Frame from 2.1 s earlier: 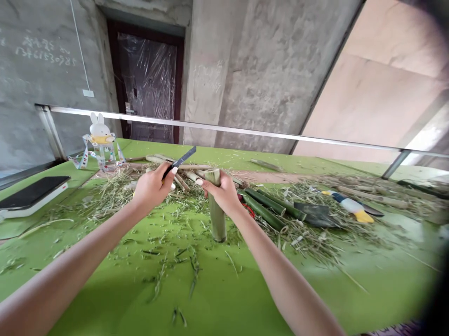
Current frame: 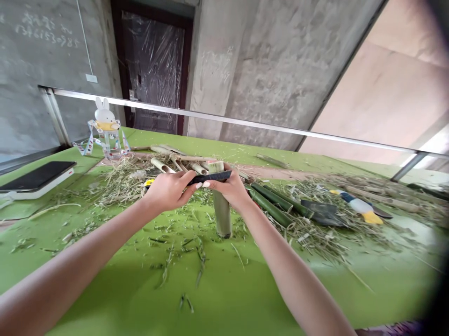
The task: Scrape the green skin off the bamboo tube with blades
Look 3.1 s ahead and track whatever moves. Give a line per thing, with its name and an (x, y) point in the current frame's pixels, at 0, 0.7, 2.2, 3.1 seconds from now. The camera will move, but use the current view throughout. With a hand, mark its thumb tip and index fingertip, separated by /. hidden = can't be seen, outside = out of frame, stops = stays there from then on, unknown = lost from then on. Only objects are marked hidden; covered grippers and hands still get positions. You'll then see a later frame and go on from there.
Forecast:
green bamboo tube: (221, 202) (219, 206) (232, 188) (222, 208)
yellow and black utility knife: (189, 180) (187, 180) (184, 212) (213, 169)
left hand: (195, 186)/(190, 183) (195, 184)/(190, 182) (183, 213)/(190, 207) (218, 178)/(213, 171)
right hand: (202, 182)/(208, 167) (199, 180)/(205, 178) (244, 168)/(244, 164) (223, 226)/(228, 196)

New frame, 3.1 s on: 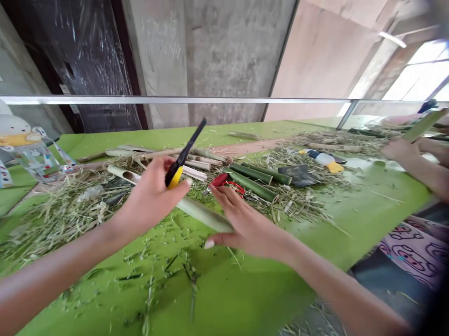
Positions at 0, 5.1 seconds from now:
green bamboo tube: (200, 214) (142, 201)
yellow and black utility knife: (177, 168) (206, 197)
left hand: (185, 178)/(178, 170) (144, 143)/(139, 185)

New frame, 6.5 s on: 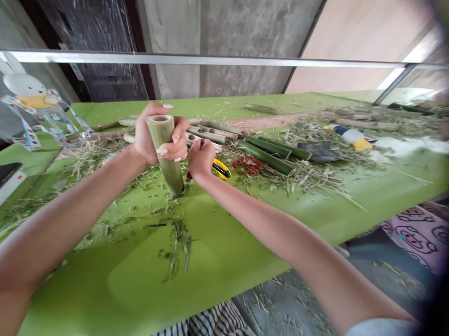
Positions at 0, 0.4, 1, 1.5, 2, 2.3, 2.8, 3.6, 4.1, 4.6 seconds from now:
green bamboo tube: (168, 158) (167, 160) (167, 162) (167, 164) (162, 161) (164, 162) (162, 163) (157, 166) (157, 164) (148, 160)
left hand: (172, 104)/(167, 137) (169, 97)/(170, 130) (165, 96)/(173, 126) (162, 100)/(169, 128) (126, 78)/(159, 122) (161, 93)/(170, 124) (154, 85)/(166, 124) (152, 91)/(158, 128) (153, 94)/(159, 130) (130, 105)/(127, 123)
right hand: (198, 141)/(195, 148) (195, 138)/(191, 144) (201, 141)/(195, 146) (202, 145)/(196, 149) (204, 145)/(204, 145) (203, 148)/(203, 147) (209, 143)/(206, 140) (196, 149)/(197, 148) (196, 148)/(199, 154) (191, 147)/(195, 155)

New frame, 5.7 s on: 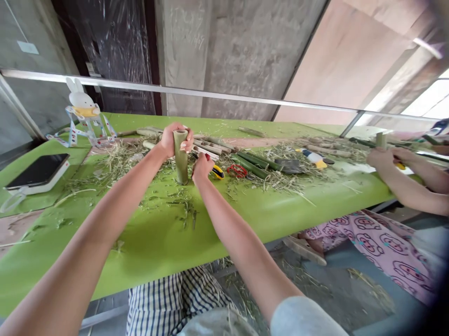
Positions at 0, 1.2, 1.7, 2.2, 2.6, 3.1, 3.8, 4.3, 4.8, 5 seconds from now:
left hand: (187, 123)/(185, 133) (186, 124)/(185, 134) (185, 125)/(185, 135) (186, 124)/(185, 134) (187, 125)/(187, 136) (187, 125)/(187, 134) (187, 126)/(187, 134) (169, 124)/(171, 133) (179, 123)/(179, 131) (169, 122)/(171, 132)
right hand: (200, 153)/(200, 157) (205, 155)/(206, 159) (201, 156)/(199, 160) (206, 157)/(204, 159) (204, 157)/(202, 161) (209, 156)/(204, 156) (205, 157)/(201, 159) (206, 154)/(203, 156) (204, 156)/(201, 159) (206, 153)/(203, 155)

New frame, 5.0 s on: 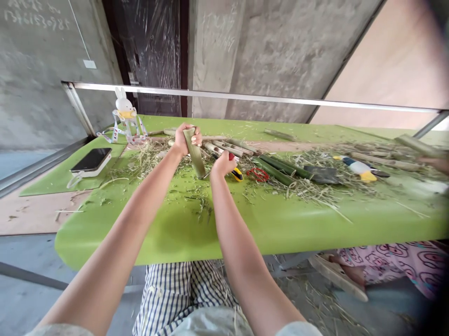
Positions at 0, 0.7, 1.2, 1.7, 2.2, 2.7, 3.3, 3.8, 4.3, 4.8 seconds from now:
green bamboo tube: (195, 153) (205, 153) (204, 153) (206, 151) (205, 150) stops
red-handled scraping blade: (224, 163) (228, 166) (225, 166) (219, 160) (226, 163) (220, 158) (216, 158) (226, 163) (218, 159) (217, 158)
left hand: (192, 123)/(192, 132) (209, 126)/(210, 133) (211, 125)/(210, 132) (217, 124)/(212, 130) (216, 124)/(211, 130) (211, 122)/(206, 130) stops
right hand: (224, 153)/(221, 155) (229, 156)/(225, 156) (227, 157)/(222, 157) (220, 152)/(218, 154) (229, 153)/(227, 154) (220, 149)/(217, 151) (215, 151)/(214, 153) (225, 153)/(222, 153) (218, 151)/(216, 153) (216, 150)/(214, 153)

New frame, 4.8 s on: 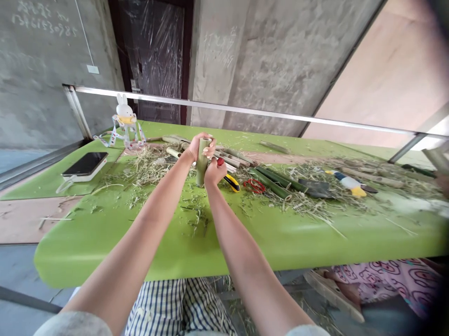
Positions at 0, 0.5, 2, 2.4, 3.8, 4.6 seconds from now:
left hand: (211, 136)/(208, 143) (211, 138)/(209, 146) (209, 125)/(212, 142) stops

